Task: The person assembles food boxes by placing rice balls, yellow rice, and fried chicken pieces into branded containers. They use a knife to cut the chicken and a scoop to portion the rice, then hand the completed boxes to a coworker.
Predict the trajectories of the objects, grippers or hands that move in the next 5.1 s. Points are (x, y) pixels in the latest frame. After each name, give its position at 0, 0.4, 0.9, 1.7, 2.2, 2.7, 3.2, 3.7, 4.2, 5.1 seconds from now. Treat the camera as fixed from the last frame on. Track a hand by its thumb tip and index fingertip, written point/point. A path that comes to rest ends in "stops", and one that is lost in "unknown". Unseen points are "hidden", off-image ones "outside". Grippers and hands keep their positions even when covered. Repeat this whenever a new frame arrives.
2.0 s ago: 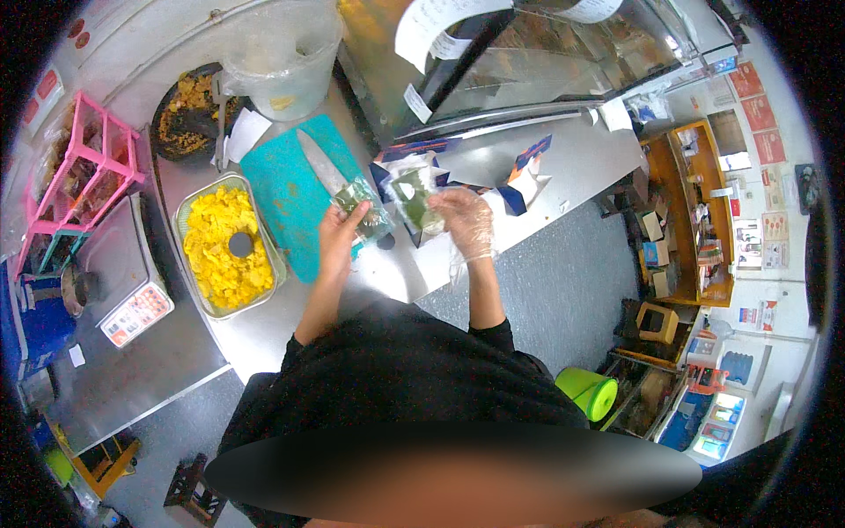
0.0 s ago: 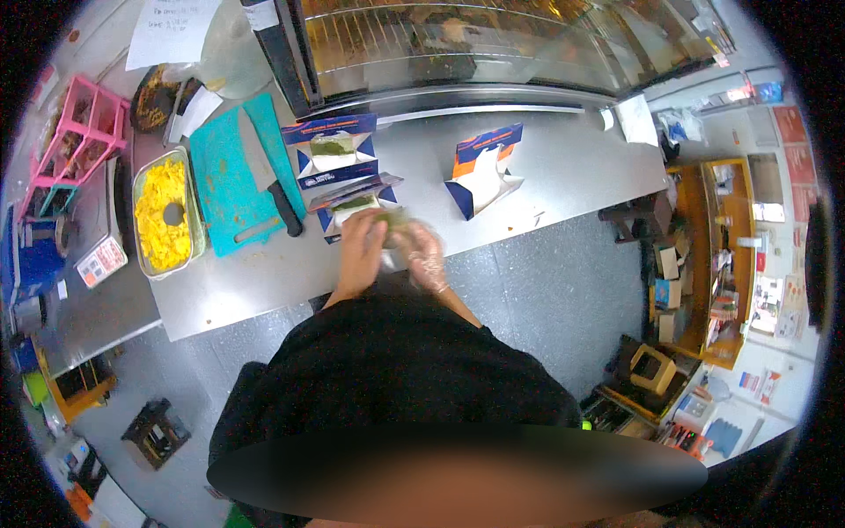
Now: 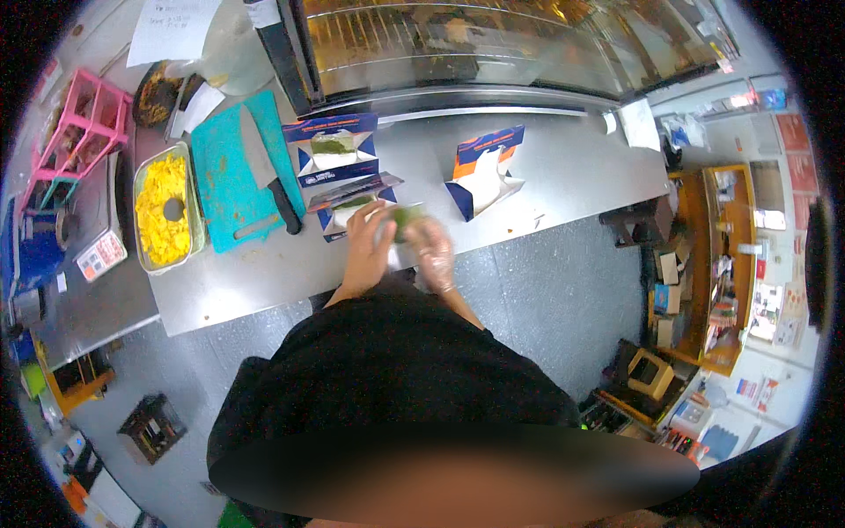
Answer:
green sauce packet: (404, 219) (529, 169) (488, 180) hidden hidden hidden (474, 184) (474, 184) (474, 184) hidden
brown sauce packet: hidden hidden hidden hidden hidden (131, 117) (269, 203) (347, 203) stops
brown sauce packet: hidden hidden hidden hidden hidden (170, 112) (285, 205) (292, 199) (331, 143) (331, 143)
brown sauce packet: hidden hidden hidden hidden hidden (202, 112) (311, 211) (295, 212) (286, 181) (495, 174)
brown sauce packet: hidden hidden hidden hidden hidden (171, 121) (202, 155) (202, 155) (202, 155) (206, 145)
left hand: (383, 228)/(377, 207) (325, 215)/(323, 201) (202, 212)/(192, 202) (80, 82)/(73, 95) (55, 104)/(56, 105) (113, 125)/(119, 121) (236, 193)/(244, 194) (257, 201)/(263, 198) (252, 193)/(258, 191) (220, 147)/(219, 150)
right hand: (409, 229)/(411, 223) (545, 168)/(543, 162) (496, 176)/(521, 156) (396, 149)/(419, 153) (277, 116)/(286, 111) (108, 137)/(130, 107) (266, 214)/(272, 210) (354, 223)/(369, 201) (334, 150)/(353, 144) (491, 213)/(512, 208)

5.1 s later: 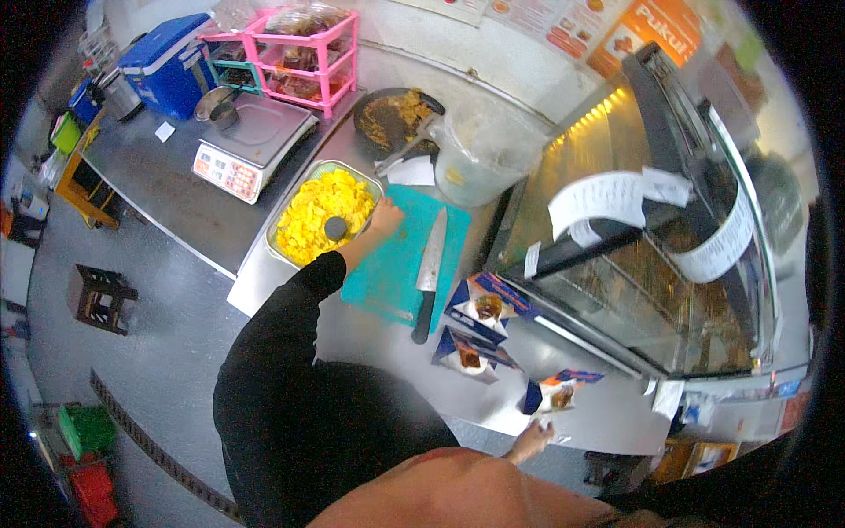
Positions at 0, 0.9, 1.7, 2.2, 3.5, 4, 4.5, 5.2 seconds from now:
small metal scoop cup: (335, 227) (337, 227) (320, 238) (318, 238) (330, 225) (430, 300) (466, 344) (474, 354)
left hand: (395, 217)/(391, 217) (274, 184)/(265, 182) (294, 272)/(297, 282) (293, 268)/(297, 279) (444, 343)/(423, 335) (454, 353)/(452, 338) (441, 350)/(433, 355) (443, 353)/(439, 356)
right hand: (540, 421)/(554, 424) (338, 251)/(334, 229) (314, 252)/(317, 235) (311, 254)/(317, 236) (316, 219)/(340, 215) (412, 310)/(434, 282) (452, 344)/(476, 337) (472, 352)/(482, 349)

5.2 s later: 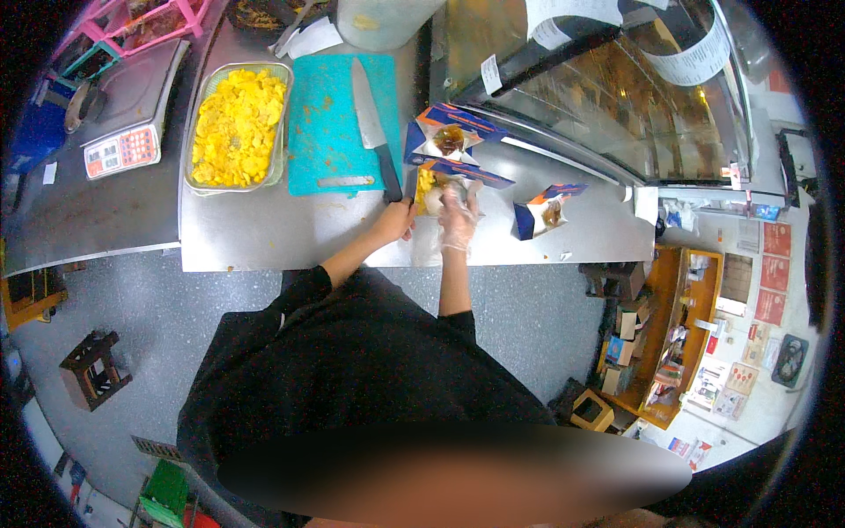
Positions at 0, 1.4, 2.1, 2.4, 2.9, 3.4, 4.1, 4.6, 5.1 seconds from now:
small metal scoop cup: (453, 194) (269, 165) (338, 141) (515, 244) (549, 222) (543, 215) (464, 172) (254, 124) (256, 148)
left hand: (418, 205)/(414, 210) (246, 193)/(254, 204) (302, 224)/(294, 244) (454, 258)/(430, 265) (517, 228)/(503, 237) (512, 231)/(500, 232) (431, 256)/(422, 264) (246, 197)/(252, 208) (250, 198)/(257, 208)
right hand: (450, 192)/(457, 187) (262, 179)/(261, 166) (344, 131)/(340, 128) (525, 233)/(522, 227) (544, 220)/(554, 216) (528, 219)/(544, 207) (453, 176)/(475, 158) (260, 136)/(246, 127) (259, 177)/(251, 156)

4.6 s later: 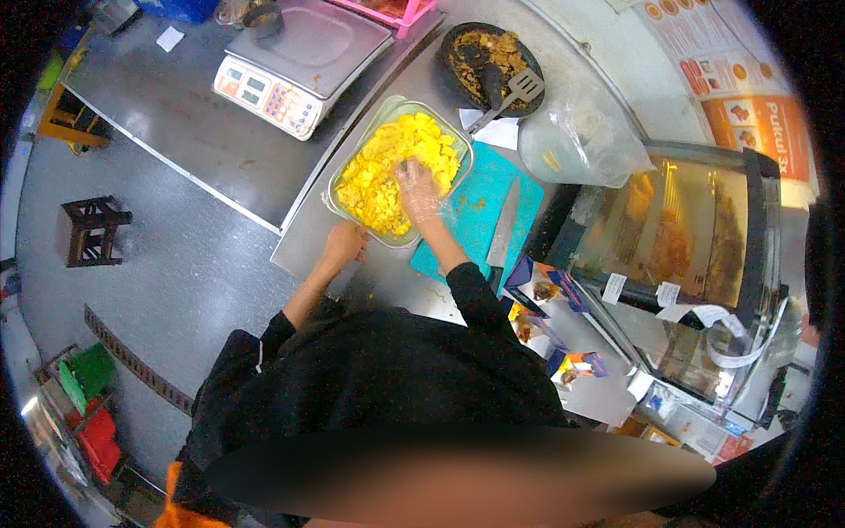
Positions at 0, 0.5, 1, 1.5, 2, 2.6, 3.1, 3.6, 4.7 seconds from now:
small metal scoop cup: (408, 170) (397, 193) (399, 190) (404, 186) (473, 225) (549, 290) (536, 288) (551, 296) (401, 200)
left hand: (364, 231)/(363, 243) (367, 235)/(368, 246) (361, 234)/(364, 242) (360, 230)/(363, 237) (426, 271)/(410, 273) (498, 283)/(495, 280) (507, 285)/(502, 280) (507, 289)/(503, 284) (401, 275)/(400, 278)
right hand: (406, 186)/(399, 168) (386, 222)/(387, 197) (391, 191)/(400, 180) (390, 186)/(404, 174) (492, 217)/(468, 205) (536, 287)/(546, 285) (525, 283)/(544, 282) (544, 285)/(548, 281) (432, 180)/(434, 177)

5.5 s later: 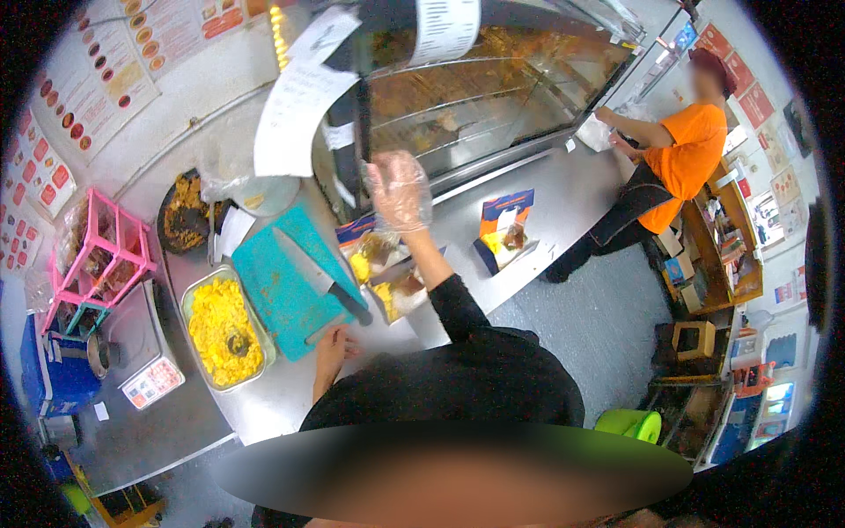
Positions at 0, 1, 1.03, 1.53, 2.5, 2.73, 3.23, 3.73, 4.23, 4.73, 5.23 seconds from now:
sliding glass warmer door: (436, 119) (576, 90) stops
fried chicken piece: hidden hidden hidden hidden (378, 228) (289, 285) (296, 289) stops
pair of fried chicken pieces: hidden hidden hidden hidden hidden hidden hidden hidden hidden (536, 75) (507, 109)
left hand: (341, 329)/(347, 328) (316, 328)/(318, 325) (316, 325)/(318, 323) (310, 325)/(312, 324) (299, 356)/(301, 353) (291, 368)/(295, 367) (274, 369)/(277, 371) (277, 373)/(276, 375) (282, 371)/(285, 373) (289, 361)/(290, 361) (284, 362)/(286, 363)
right hand: (369, 169)/(381, 160) (488, 58)/(490, 57) (480, 50)/(483, 48) (446, 31)/(449, 25) (402, 236)/(400, 213) (300, 301)/(289, 288) (485, 43)/(480, 33) (455, 20)/(453, 14) (455, 16)/(457, 9) (531, 92)/(536, 89) (508, 129)/(518, 123)

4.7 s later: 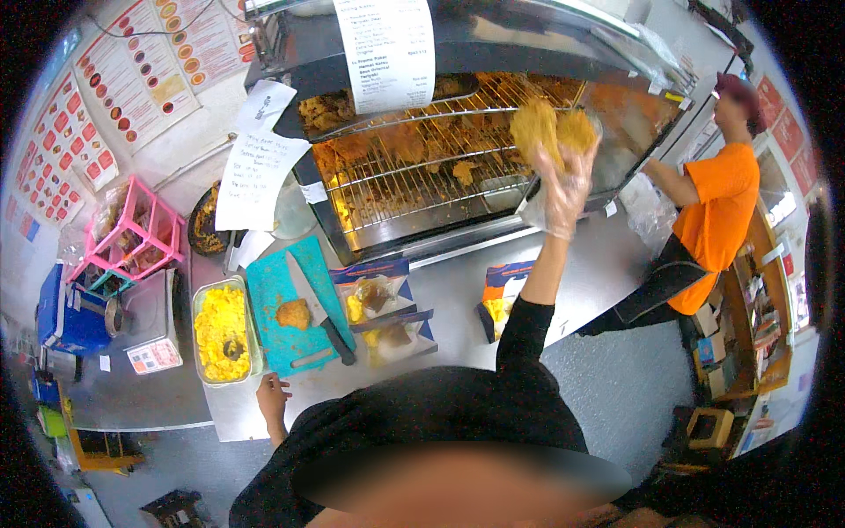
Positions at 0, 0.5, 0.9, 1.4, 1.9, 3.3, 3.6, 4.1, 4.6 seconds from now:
brown sauce packet: (395, 337) (395, 337) (395, 337) (395, 337) (394, 331) (356, 287) (252, 313) (110, 235) hidden
brown sauce packet: (374, 296) (374, 296) (374, 296) (374, 296) hidden (361, 291) (263, 312) (113, 234) hidden
brown sauce packet: (523, 306) (523, 306) (523, 306) (523, 306) (523, 306) (527, 302) (482, 292) (116, 229) hidden
sliding glass warmer door: (621, 139) (603, 145) (530, 149) (432, 195) (409, 192) (409, 192) (409, 192) hidden hidden
pair of fried chicken pieces: (551, 132) (520, 169) (443, 225) (373, 251) (335, 297) (301, 344) stops
left hand: (275, 376)/(277, 376) (269, 376)/(272, 376) (278, 363)/(280, 361) (384, 360)/(382, 349) (404, 343)/(402, 336) (346, 296)/(347, 289) (269, 321)/(268, 322) (112, 233)/(117, 228) (103, 232)/(103, 223)
right hand: (542, 152)/(551, 148) (520, 191)/(532, 185) (454, 247)/(464, 235) (389, 272)/(396, 257) (344, 327)/(349, 307) (518, 296)/(523, 300) (467, 297)/(466, 293) (115, 226)/(113, 222) (123, 211)/(122, 205)

